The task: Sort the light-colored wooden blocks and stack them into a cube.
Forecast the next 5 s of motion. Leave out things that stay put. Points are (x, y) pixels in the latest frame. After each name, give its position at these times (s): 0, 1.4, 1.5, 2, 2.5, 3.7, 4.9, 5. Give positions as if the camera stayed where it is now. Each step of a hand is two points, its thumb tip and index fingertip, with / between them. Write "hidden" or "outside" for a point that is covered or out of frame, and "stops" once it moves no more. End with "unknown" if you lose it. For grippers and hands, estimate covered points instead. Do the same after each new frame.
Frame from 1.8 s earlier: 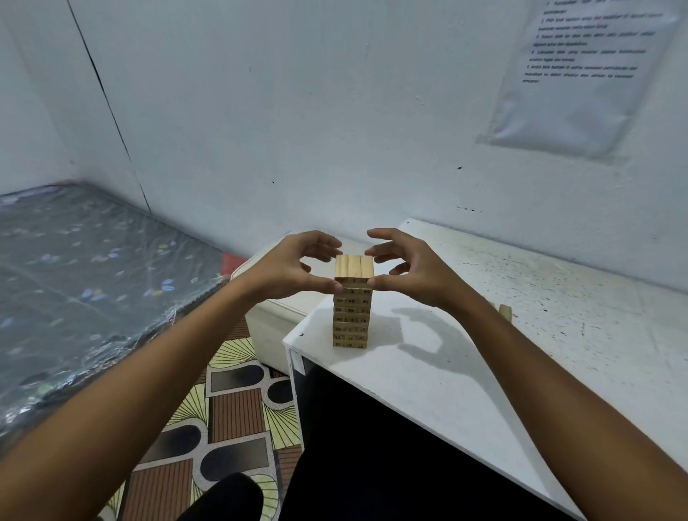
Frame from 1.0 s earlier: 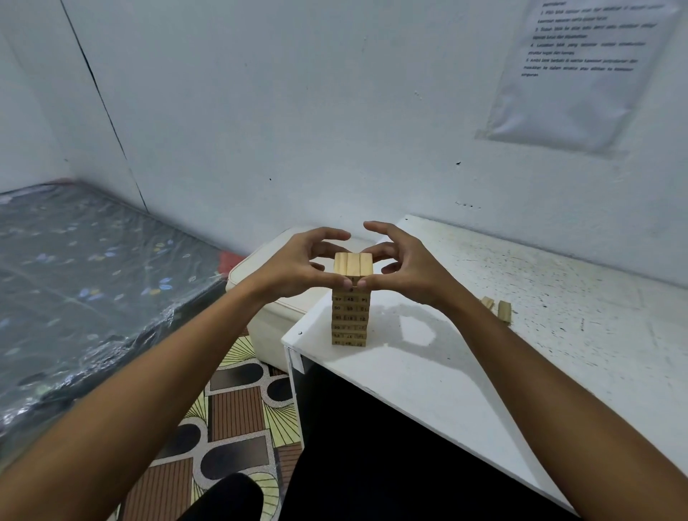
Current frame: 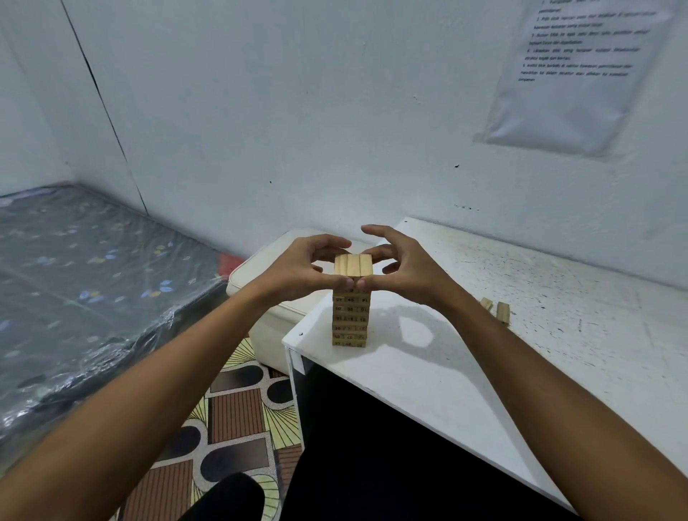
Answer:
set of three light wooden blocks: (497, 312) (497, 312) (497, 312) (482, 313) (484, 377) (506, 400) (515, 408) (515, 408)
left hand: (354, 284)/(352, 247) (490, 329)/(483, 311) (482, 335)/(475, 321) (470, 328)/(462, 337) (476, 389)/(477, 385) (501, 423)/(513, 370) (487, 344)/(489, 323) (494, 345)/(497, 323)
right hand: (357, 284)/(360, 229) (521, 315)/(520, 301) (514, 321)/(508, 311) (487, 323)/(481, 317) (503, 402)/(483, 363) (521, 422)/(512, 407) (583, 373)/(564, 346) (568, 362)/(563, 343)

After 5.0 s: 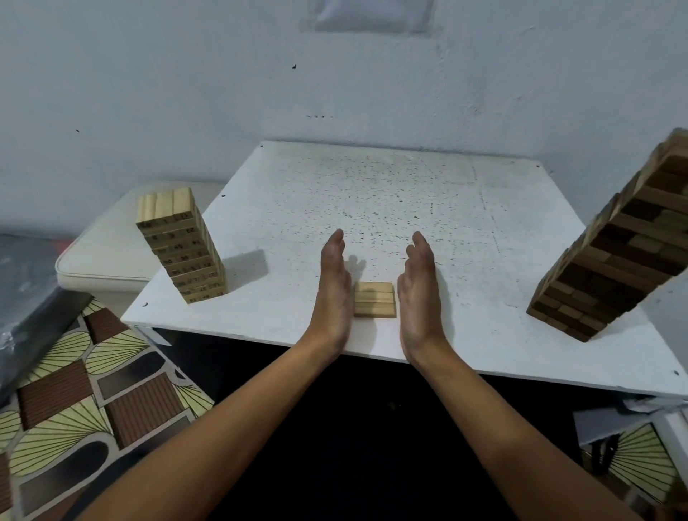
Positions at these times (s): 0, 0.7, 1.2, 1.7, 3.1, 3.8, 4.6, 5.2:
set of three light wooden blocks: (374, 300) (374, 300) (364, 274) (249, 183) (162, 196) (162, 197) (151, 196) (165, 197)
left hand: (340, 247)/(348, 225) (364, 317)/(363, 265) (354, 290)/(352, 239) (238, 202)/(233, 135) (141, 213)/(140, 172) (79, 166)/(134, 176) (91, 179)/(152, 173) (90, 194)/(150, 196)
right hand: (408, 242)/(408, 227) (389, 319)/(392, 251) (381, 295)/(384, 227) (268, 209)/(272, 126) (184, 209)/(164, 137) (202, 144)/(197, 160) (185, 164)/(134, 199) (219, 184)/(199, 189)

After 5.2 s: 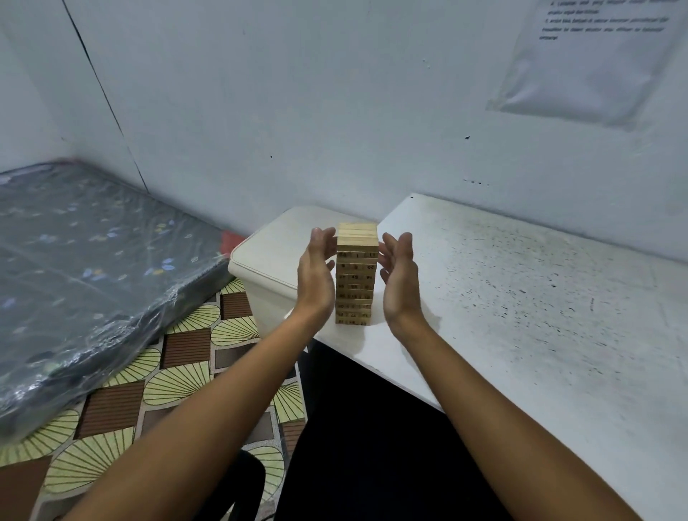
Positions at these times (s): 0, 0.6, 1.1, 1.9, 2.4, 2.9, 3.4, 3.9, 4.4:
light wooden block tower: (356, 276) (356, 273) (356, 275) (357, 272) (358, 270) (390, 269) (451, 272) (490, 265) (512, 243)
left hand: (316, 223)/(341, 229) (318, 215)/(361, 231) (303, 238)/(325, 237) (352, 328)/(346, 261) (358, 323)/(352, 266) (382, 322)/(388, 269) (436, 324)/(445, 275) (469, 316)/(478, 269) (493, 291)/(500, 250)
right hand: (402, 235)/(377, 233) (399, 223)/(349, 238) (413, 242)/(397, 244) (353, 324)/(390, 244) (354, 322)/(382, 246) (386, 320)/(410, 251) (438, 324)/(465, 259) (471, 314)/(499, 259) (492, 287)/(520, 243)

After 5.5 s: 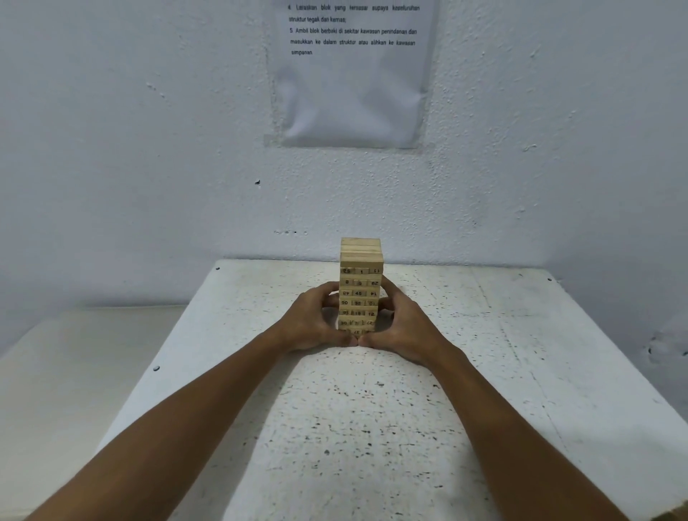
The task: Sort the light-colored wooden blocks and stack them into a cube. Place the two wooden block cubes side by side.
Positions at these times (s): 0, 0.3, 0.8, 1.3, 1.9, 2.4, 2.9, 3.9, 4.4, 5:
dark wooden block tower: outside outside outside outside outside outside outside (648, 420) (545, 373) (474, 342)
left hand: (355, 344)/(349, 291) (360, 346)/(337, 287) (335, 429)/(294, 353) outside/(466, 519) outside/(598, 469) outside/(679, 487) outside outside/(642, 482) outside/(538, 431) (472, 466)/(461, 386)
right hand: (354, 344)/(370, 277) (355, 346)/(379, 271) (377, 421)/(433, 337) outside outside outside outside outside/(654, 462) (543, 520)/(556, 430) (471, 476)/(473, 380)

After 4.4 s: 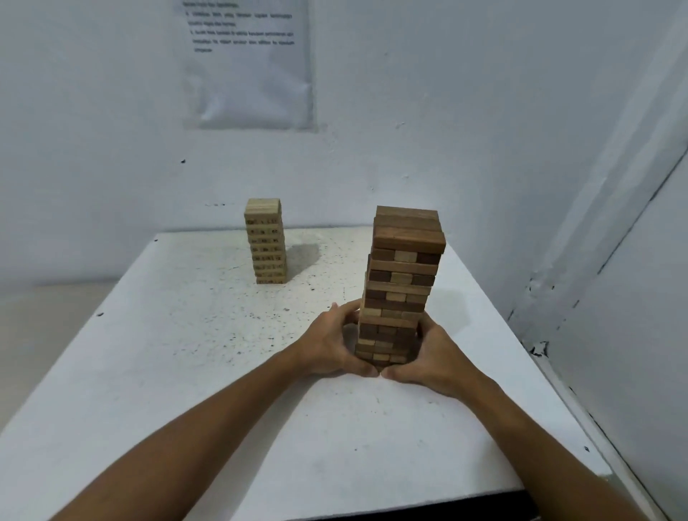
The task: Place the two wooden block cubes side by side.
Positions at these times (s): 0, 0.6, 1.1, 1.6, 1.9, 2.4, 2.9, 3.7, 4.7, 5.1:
dark wooden block tower: (399, 286) (351, 268) (345, 253) (345, 253) (343, 254) (343, 252) (344, 248) (341, 236) (330, 213) (328, 210)
left hand: (382, 374)/(382, 317) (342, 349)/(337, 298) (332, 335)/(331, 286) (342, 332)/(321, 290) (346, 327)/(299, 285) (380, 305)/(319, 276) (376, 301)/(323, 278) (369, 288)/(325, 265) (357, 258)/(317, 241) (354, 252)/(313, 235)
right hand: (381, 371)/(389, 313) (339, 353)/(343, 292) (337, 334)/(340, 279) (338, 335)/(340, 280) (333, 334)/(340, 275) (333, 316)/(337, 273) (342, 321)/(338, 274) (336, 308)/(335, 263) (327, 277)/(325, 241) (326, 274)/(324, 237)

